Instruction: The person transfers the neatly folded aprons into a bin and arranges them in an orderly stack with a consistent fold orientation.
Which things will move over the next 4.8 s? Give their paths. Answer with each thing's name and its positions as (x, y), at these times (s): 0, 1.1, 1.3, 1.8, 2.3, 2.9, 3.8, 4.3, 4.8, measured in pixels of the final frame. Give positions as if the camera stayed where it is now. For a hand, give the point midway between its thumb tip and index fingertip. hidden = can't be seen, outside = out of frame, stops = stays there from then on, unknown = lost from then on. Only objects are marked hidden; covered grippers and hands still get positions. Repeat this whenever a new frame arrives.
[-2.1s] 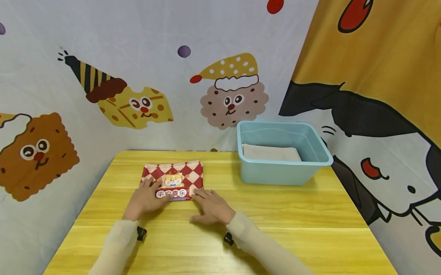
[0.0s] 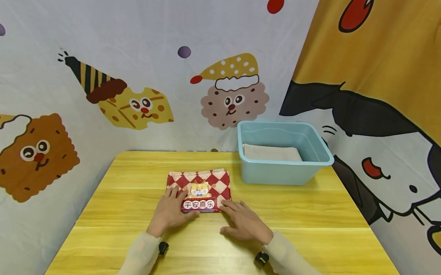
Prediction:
left hand: (193, 202) (180, 190) (174, 185) (169, 186) (171, 191) (170, 193) (172, 192) (171, 188) (170, 184)
right hand: (221, 219) (225, 205) (226, 194) (228, 189) (228, 192) (229, 198) (226, 197) (227, 191) (229, 182)

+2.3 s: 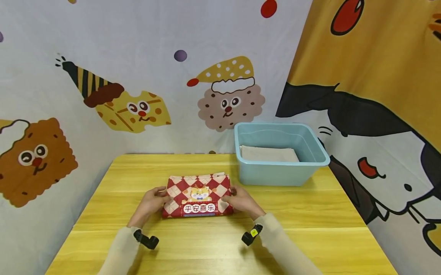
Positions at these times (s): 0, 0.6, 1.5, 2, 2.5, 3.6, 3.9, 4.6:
folded red checkered apron: (198, 195) (197, 195) (197, 195) (198, 194) (197, 192) (207, 183) (216, 178) (239, 165)
left hand: (169, 193) (168, 195) (170, 194) (169, 190) (167, 186) (171, 176) (179, 171) (202, 156)
right hand: (226, 194) (227, 199) (224, 198) (225, 192) (227, 183) (244, 175) (253, 169) (276, 157)

